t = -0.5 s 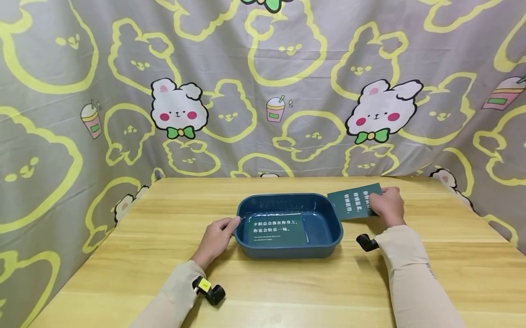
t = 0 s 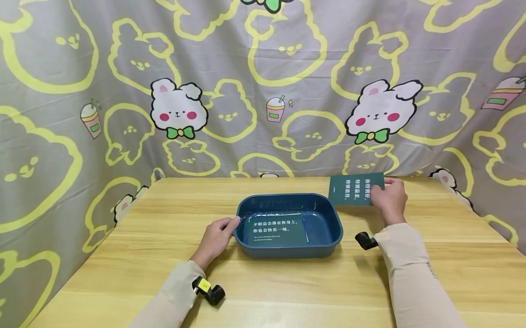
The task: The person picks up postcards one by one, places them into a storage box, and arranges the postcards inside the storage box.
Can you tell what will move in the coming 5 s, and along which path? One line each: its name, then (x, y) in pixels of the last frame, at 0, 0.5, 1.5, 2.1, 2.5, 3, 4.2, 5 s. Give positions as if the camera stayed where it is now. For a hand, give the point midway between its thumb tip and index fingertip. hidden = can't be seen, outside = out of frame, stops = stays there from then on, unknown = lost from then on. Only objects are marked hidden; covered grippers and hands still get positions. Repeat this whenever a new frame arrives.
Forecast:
dark green postcard with white text: (357, 190) (353, 182) (332, 180) (319, 185) (311, 187) (303, 194) (283, 215) (277, 229)
right hand: (385, 185) (383, 179) (360, 175) (346, 178) (337, 180) (326, 185) (301, 200) (300, 219)

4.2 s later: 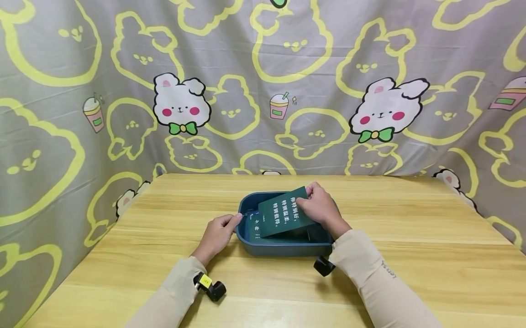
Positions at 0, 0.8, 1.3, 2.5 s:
dark green postcard with white text: (285, 213) (279, 227) (280, 228) (285, 228)
right hand: (304, 199) (302, 217) (304, 221) (306, 216)

